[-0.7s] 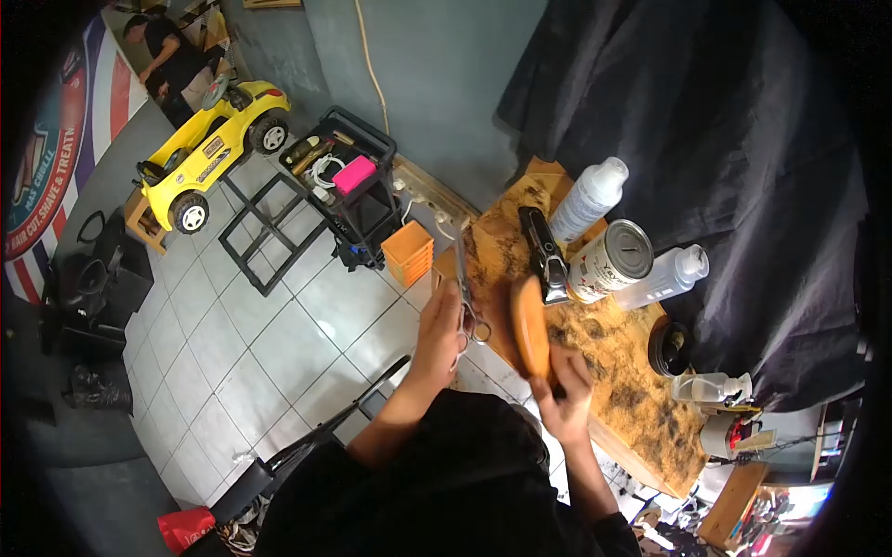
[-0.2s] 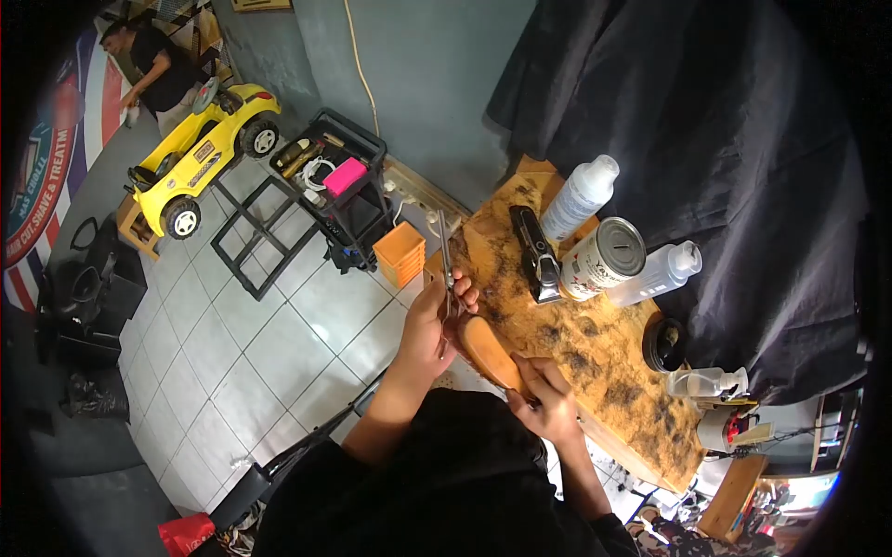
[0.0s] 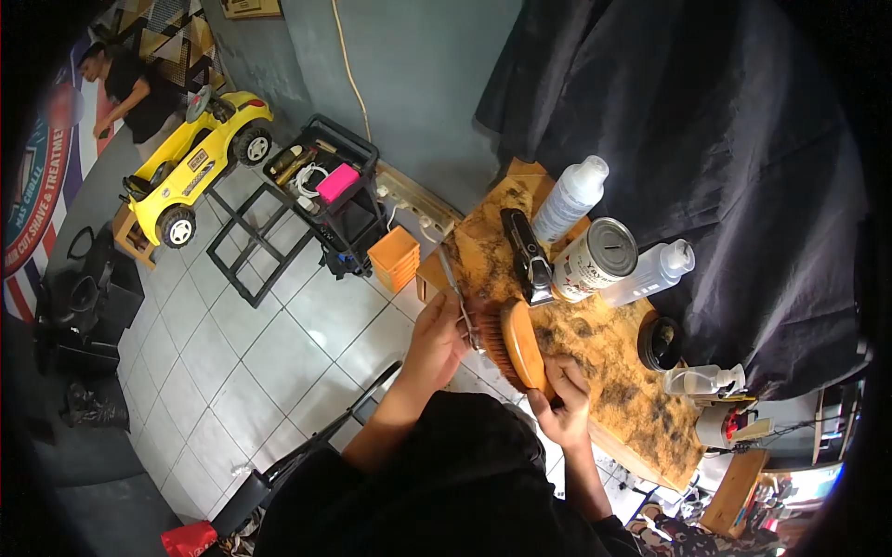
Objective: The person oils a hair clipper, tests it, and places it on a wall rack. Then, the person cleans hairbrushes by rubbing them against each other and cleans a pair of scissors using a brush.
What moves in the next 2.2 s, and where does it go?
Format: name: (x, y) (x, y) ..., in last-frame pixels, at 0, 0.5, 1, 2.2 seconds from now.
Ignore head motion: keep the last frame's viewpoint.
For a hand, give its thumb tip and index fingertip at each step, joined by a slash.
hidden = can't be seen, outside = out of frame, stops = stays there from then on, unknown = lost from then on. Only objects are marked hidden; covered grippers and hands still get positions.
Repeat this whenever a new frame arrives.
wooden hairbrush: (521, 347) (545, 292) (570, 302) (620, 419)
steel barber scissors: (459, 301) (501, 338) (538, 368) (590, 430)
left hand: (453, 297)/(469, 294) (501, 351)/(512, 327) (541, 378)/(545, 365) (601, 422)/(595, 420)
right hand: (525, 391)/(535, 358) (549, 352)/(566, 318) (567, 369)/(594, 333) (624, 464)/(641, 432)

